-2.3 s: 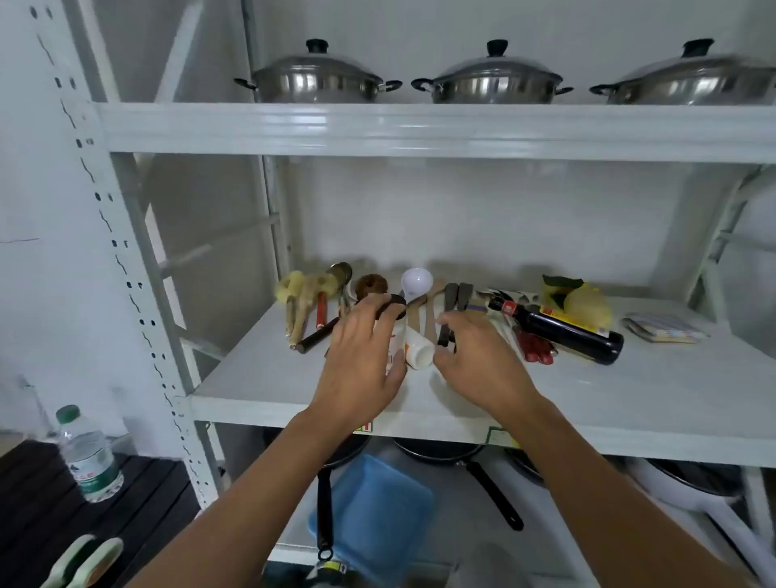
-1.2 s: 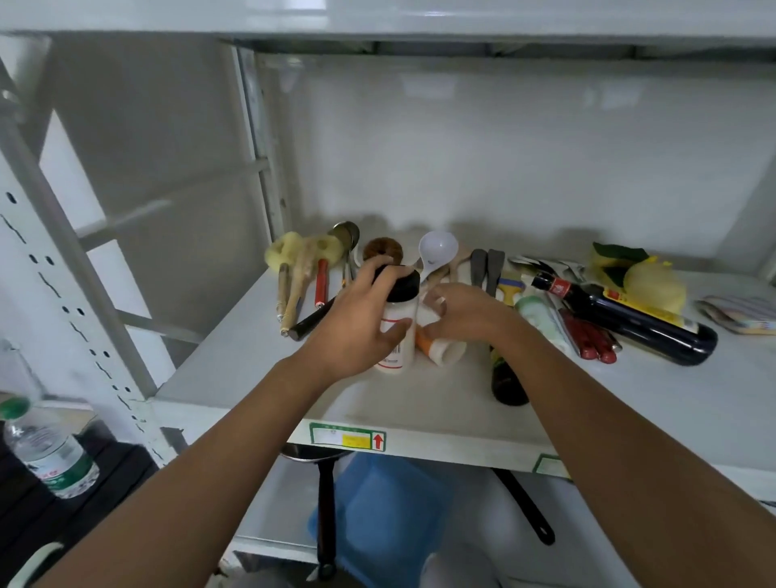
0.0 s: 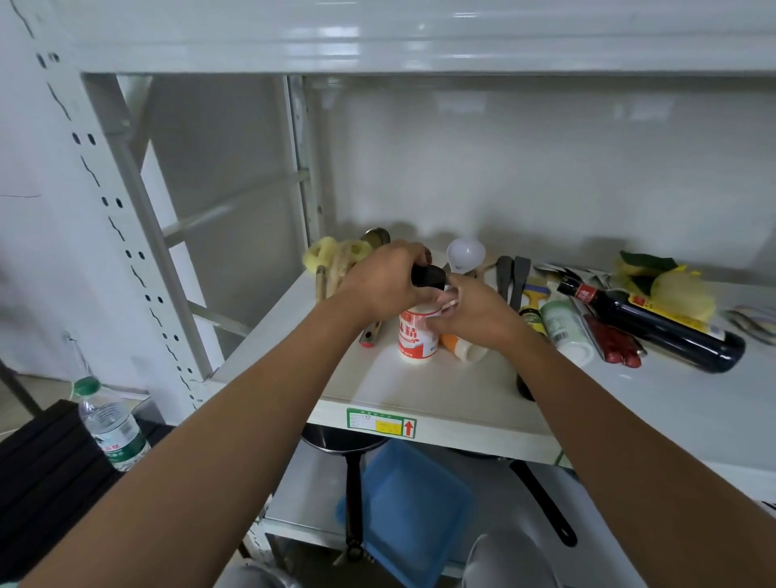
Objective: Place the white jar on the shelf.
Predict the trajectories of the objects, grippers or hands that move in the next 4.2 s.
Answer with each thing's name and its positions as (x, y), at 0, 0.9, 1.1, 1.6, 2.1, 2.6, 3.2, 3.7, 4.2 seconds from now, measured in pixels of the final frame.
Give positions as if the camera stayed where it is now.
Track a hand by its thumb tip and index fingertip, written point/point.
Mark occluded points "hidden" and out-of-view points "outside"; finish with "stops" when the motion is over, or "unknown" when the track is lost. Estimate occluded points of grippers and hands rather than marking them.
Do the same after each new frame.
white jar with orange label: (461, 344) (461, 344) (461, 344) (447, 330) (463, 316) (471, 329) (471, 329) (463, 333) (463, 334)
left hand: (444, 294)/(421, 268) (418, 288)/(408, 271) (416, 292)/(408, 274) (411, 292)/(404, 274) (417, 284)/(415, 272) (418, 293)/(423, 279) (412, 285)/(424, 277) (424, 290)/(422, 280) (425, 289)/(425, 279)
right hand: (421, 325)/(429, 294) (433, 326)/(425, 299) (433, 330)/(423, 299) (441, 347)/(455, 299) (455, 325)/(478, 281) (469, 349)/(470, 286) (461, 310)/(475, 292) (460, 314)/(463, 291) (459, 316)/(462, 293)

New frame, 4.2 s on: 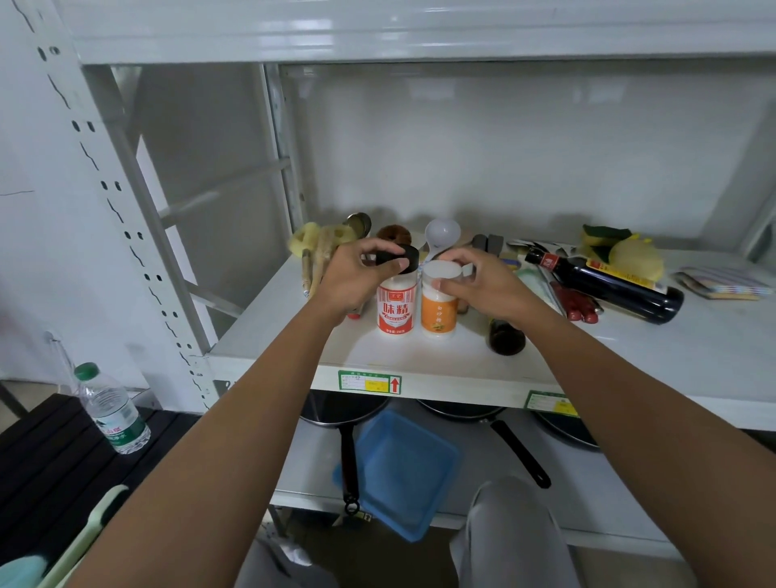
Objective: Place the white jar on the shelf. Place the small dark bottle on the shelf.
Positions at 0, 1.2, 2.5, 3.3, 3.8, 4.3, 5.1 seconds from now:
small dark bottle with yellow cap: (506, 325) (506, 325) (510, 302) (511, 290) (518, 283) (487, 288) (473, 286)
left hand: (403, 258)/(403, 250) (435, 253)/(408, 214) (528, 321)/(484, 303) (519, 325)/(495, 306) (519, 341)/(484, 323) (444, 339)/(432, 337) (439, 342)/(431, 324)
right hand: (435, 281)/(437, 262) (445, 286)/(462, 243) (534, 323)/(527, 322) (515, 281)/(517, 299) (511, 275)/(511, 279) (481, 297)/(486, 269) (471, 298)/(473, 267)

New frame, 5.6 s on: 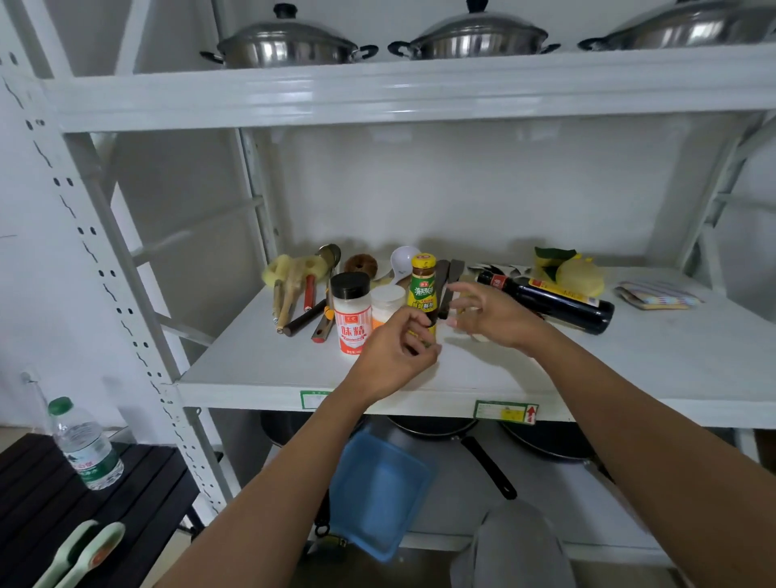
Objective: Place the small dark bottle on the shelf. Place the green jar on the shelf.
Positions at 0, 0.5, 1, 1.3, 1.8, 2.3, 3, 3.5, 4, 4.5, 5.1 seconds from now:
green and white jar: hidden (482, 315) (485, 312) (484, 314) (490, 315) (493, 318) (485, 320) (475, 328) stops
left hand: (436, 348)/(431, 327) (500, 332)/(490, 313) (503, 327)/(484, 299) (488, 323)/(473, 306) (481, 326)/(473, 305) (488, 343)/(474, 297) (485, 342)/(469, 307) (472, 357)/(460, 316) (473, 363)/(464, 334) (472, 361)/(464, 329) (464, 358)/(458, 327)
right hand: (446, 322)/(448, 287) (497, 318)/(490, 294) (498, 319)/(492, 305) (491, 313)/(492, 301) (491, 322)/(506, 284) (498, 315)/(504, 295) (479, 313)/(491, 286) (474, 332)/(473, 297) (465, 313)/(482, 285) (461, 324)/(472, 299) (460, 324)/(472, 297)

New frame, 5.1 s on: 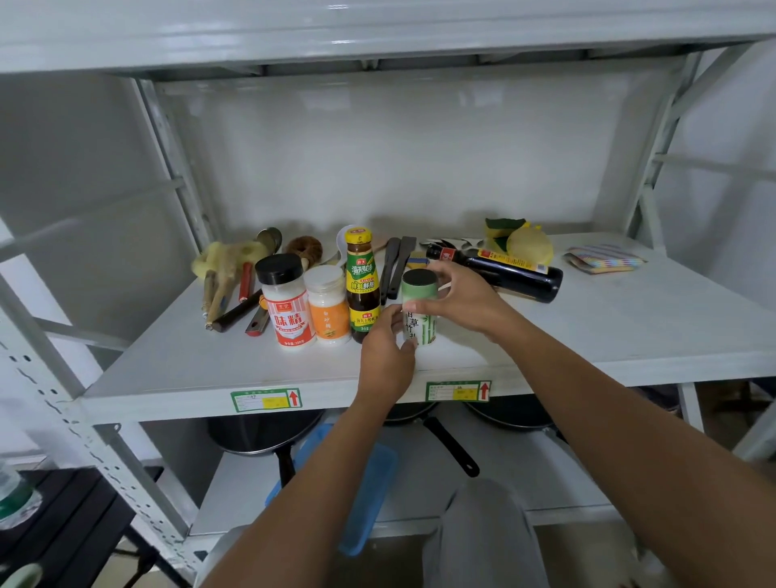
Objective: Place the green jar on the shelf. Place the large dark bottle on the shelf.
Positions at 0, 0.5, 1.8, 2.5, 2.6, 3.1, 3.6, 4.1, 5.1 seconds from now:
green and white jar: (420, 307) (415, 305) (400, 302) stops
large dark soy sauce bottle: (503, 272) (503, 272) (503, 272) (503, 267) (502, 268) (505, 270) (516, 268) (482, 271) (466, 273)
left hand: (412, 340)/(404, 306) (366, 349)/(374, 319) (447, 328)/(445, 294) (481, 319)/(475, 284) (480, 320)/(476, 285) (480, 316)/(462, 279) (480, 318)/(461, 283) (473, 323)/(448, 280) (455, 333)/(436, 295)
right hand: (403, 303)/(416, 273) (407, 318)/(414, 283) (467, 303)/(472, 271) (478, 281)/(488, 247) (476, 284)/(488, 252) (482, 284)/(493, 260) (499, 275)/(512, 248) (477, 266)/(470, 254) (459, 286)/(471, 251)

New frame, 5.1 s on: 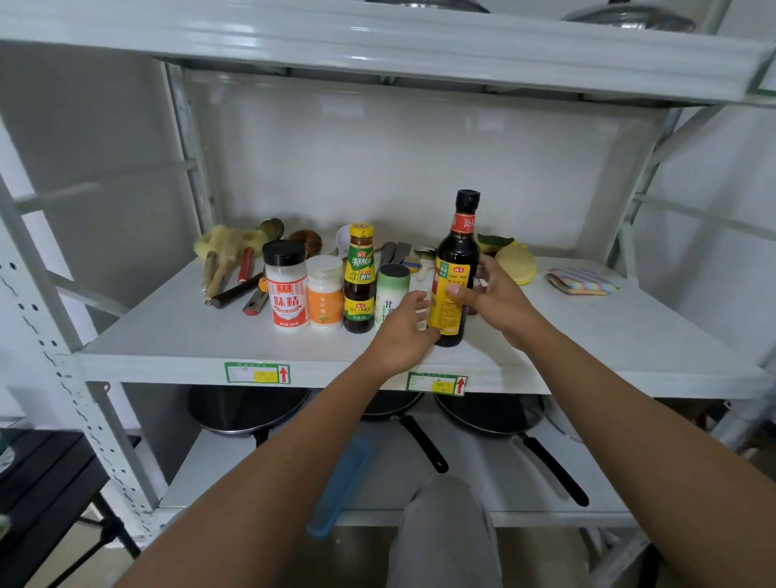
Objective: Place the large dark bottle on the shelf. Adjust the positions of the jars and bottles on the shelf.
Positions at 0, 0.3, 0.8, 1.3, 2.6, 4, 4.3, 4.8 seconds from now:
white jar with black lid and red label: (286, 285) (286, 285) (286, 285) (286, 285) (286, 285) (287, 284) (287, 284) (263, 285)
large dark soy sauce bottle: (455, 275) (453, 275) (444, 271) (440, 270) (430, 268) stops
left hand: (440, 328)/(426, 293) (440, 326)/(431, 296) (427, 322)/(425, 295) (410, 332)/(412, 303) (379, 325)/(387, 307) (300, 305)/(278, 278) (299, 304)/(276, 280) (270, 306)/(248, 274)
right hand: (448, 286)/(462, 257) (436, 286)/(463, 257) (430, 283)/(452, 254) (425, 287)/(443, 258) (413, 309)/(426, 278) (408, 312)/(439, 277) (403, 309)/(432, 280) (422, 319)/(443, 302)

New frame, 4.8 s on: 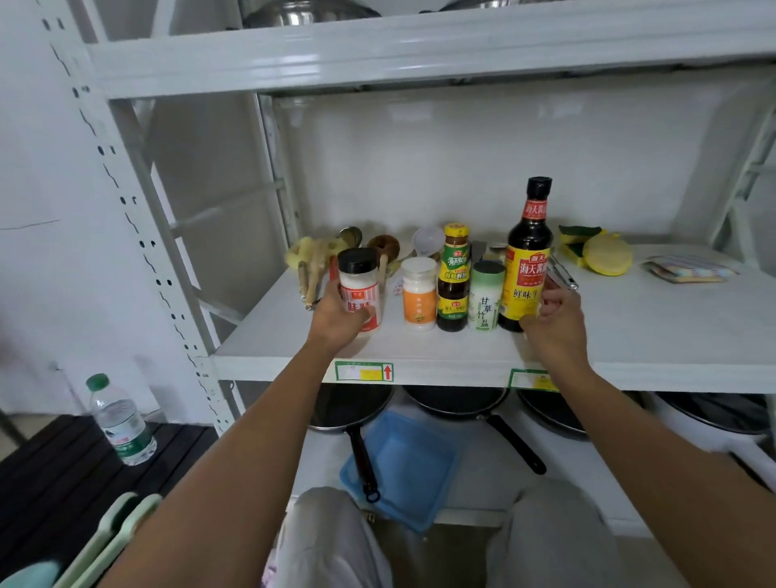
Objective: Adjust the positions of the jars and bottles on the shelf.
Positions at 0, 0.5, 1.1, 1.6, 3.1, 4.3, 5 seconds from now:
green and white jar: (486, 295) (486, 295) (486, 295) (486, 295) (486, 293) (529, 297) (528, 297)
large dark soy sauce bottle: (526, 262) (527, 262) (526, 262) (545, 264) (625, 263) stops
left hand: (371, 309)/(348, 280) (360, 305)/(324, 266) (437, 308)/(404, 287) (437, 313)/(404, 288) (435, 312)/(409, 287) (432, 315)/(404, 287) (422, 318)/(398, 295)
right hand: (521, 316)/(543, 297) (513, 317)/(533, 300) (502, 315)/(530, 282) (522, 306)/(540, 280) (468, 310)/(488, 280) (520, 297)/(559, 254) (439, 315)/(459, 288)

